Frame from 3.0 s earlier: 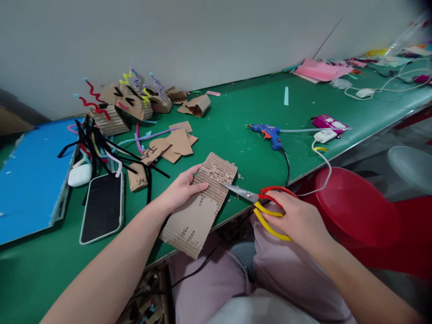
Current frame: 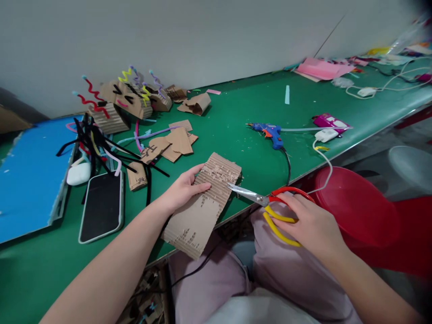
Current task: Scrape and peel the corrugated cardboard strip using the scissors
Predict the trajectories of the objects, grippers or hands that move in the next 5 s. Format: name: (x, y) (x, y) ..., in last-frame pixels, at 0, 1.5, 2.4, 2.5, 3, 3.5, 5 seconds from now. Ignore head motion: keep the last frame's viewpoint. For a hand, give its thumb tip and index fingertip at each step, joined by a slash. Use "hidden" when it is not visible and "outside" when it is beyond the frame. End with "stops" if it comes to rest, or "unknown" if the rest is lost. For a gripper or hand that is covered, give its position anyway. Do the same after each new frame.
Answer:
red and yellow scissors: (267, 202) (261, 202) (253, 197) (255, 195) (257, 199) (251, 197) (248, 197)
right hand: (275, 212)/(279, 196) (267, 213)/(269, 196) (260, 208)/(261, 193) (259, 208)/(261, 192) (262, 212)/(264, 195) (259, 208)/(261, 194) (255, 208)/(258, 192)

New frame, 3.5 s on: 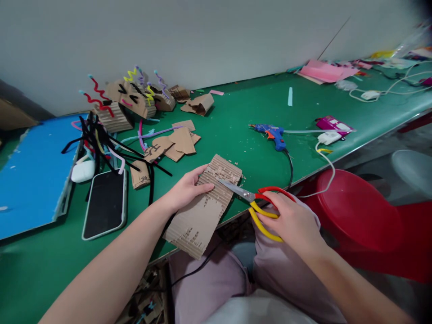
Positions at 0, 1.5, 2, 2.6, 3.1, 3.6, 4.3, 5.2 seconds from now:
red and yellow scissors: (253, 198) (250, 198) (246, 195) (250, 188) (247, 192) (243, 192) (261, 196) (256, 195)
left hand: (217, 185)/(215, 166) (219, 187)/(218, 167) (220, 189)/(220, 168) (220, 187)/(220, 168) (220, 187)/(221, 171) (221, 188)/(221, 171) (219, 185)/(219, 170) (221, 188)/(223, 173)
right hand: (261, 209)/(263, 195) (257, 209)/(259, 193) (253, 207)/(257, 192) (254, 202)/(256, 187) (254, 206)/(256, 188) (250, 203)/(253, 188) (267, 211)/(269, 191) (262, 208)/(264, 190)

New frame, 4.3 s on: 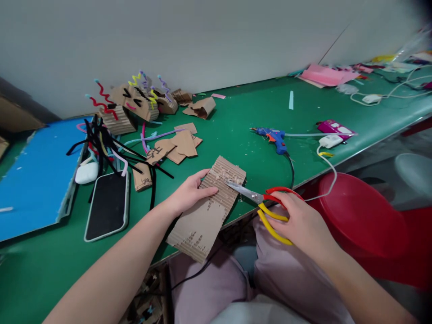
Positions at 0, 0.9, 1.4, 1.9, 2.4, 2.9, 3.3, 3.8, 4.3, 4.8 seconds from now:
red and yellow scissors: (262, 200) (257, 198) (257, 199) (252, 198) (252, 194) (252, 197) (248, 195) (252, 196) (248, 196) (256, 191)
left hand: (221, 188)/(220, 173) (222, 191)/(224, 176) (222, 192)/(223, 177) (222, 191)/(223, 176) (222, 191)/(223, 175) (224, 192)/(225, 185) stops
right hand: (268, 215)/(270, 195) (263, 211)/(265, 193) (262, 212)/(266, 194) (259, 210)/(260, 194) (258, 206)/(260, 191) (259, 208)/(261, 191) (255, 207)/(257, 191) (257, 210)/(259, 192) (256, 208)/(257, 192) (260, 205)/(263, 188)

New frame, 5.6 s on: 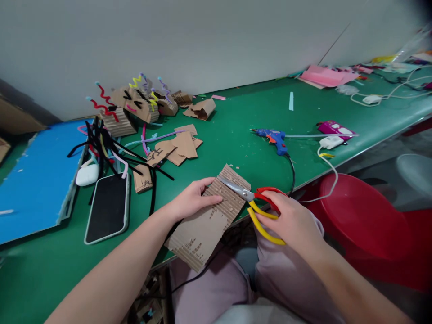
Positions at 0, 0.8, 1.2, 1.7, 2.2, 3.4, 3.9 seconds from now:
corrugated cardboard strip: (209, 217) (209, 216) (208, 216) (208, 215) (207, 214) (198, 193) (200, 159)
red and yellow scissors: (252, 198) (258, 198) (253, 197) (252, 195) (268, 183) (274, 193) (258, 164)
left hand: (224, 198)/(227, 186) (224, 197)/(225, 184) (224, 198)/(227, 186) (224, 195)/(226, 184) (223, 195)/(224, 184) (204, 171)/(202, 162) (205, 162)/(206, 141)
right hand: (260, 210)/(261, 194) (264, 214)/(267, 194) (262, 210)/(263, 193) (259, 206)/(261, 191) (269, 195)/(272, 184) (273, 207)/(277, 187) (270, 169)/(266, 158)

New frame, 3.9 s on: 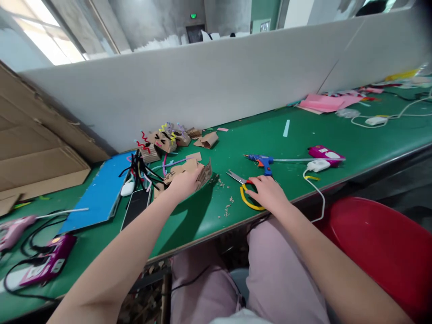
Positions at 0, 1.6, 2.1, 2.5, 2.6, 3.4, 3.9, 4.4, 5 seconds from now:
corrugated cardboard strip: (197, 180) (195, 177) (189, 181) (188, 184) (189, 185) (188, 174) (190, 179) (176, 191) (181, 208)
left hand: (200, 182)/(202, 167) (189, 189)/(196, 164) (183, 195)/(191, 169) (181, 197)/(188, 170) (183, 193)/(187, 166) (186, 186)/(190, 167) (195, 183)/(193, 170) (183, 179)/(184, 169) (187, 194)/(189, 185)

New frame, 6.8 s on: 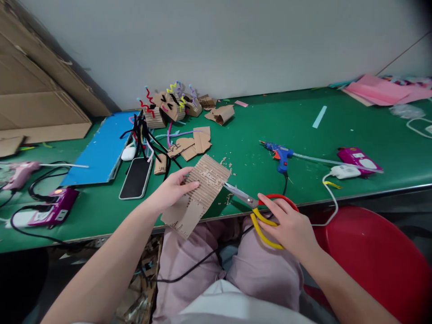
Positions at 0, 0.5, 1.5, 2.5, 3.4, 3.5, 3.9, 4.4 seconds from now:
corrugated cardboard strip: (196, 195) (196, 197) (204, 189) (201, 189) stops
red and yellow scissors: (257, 204) (256, 206) (262, 200) (256, 195) (251, 199) (250, 198) (249, 196) (247, 196)
left hand: (201, 183)/(203, 173) (204, 185)/(205, 174) (211, 176)/(212, 169) (210, 174)/(215, 167) stops
right hand: (259, 216)/(261, 195) (259, 217)/(259, 196) (260, 213)/(264, 190) (259, 208)/(261, 188) (256, 210)/(256, 192) (255, 211)/(255, 191) (254, 208)/(254, 189) (251, 206)/(252, 189)

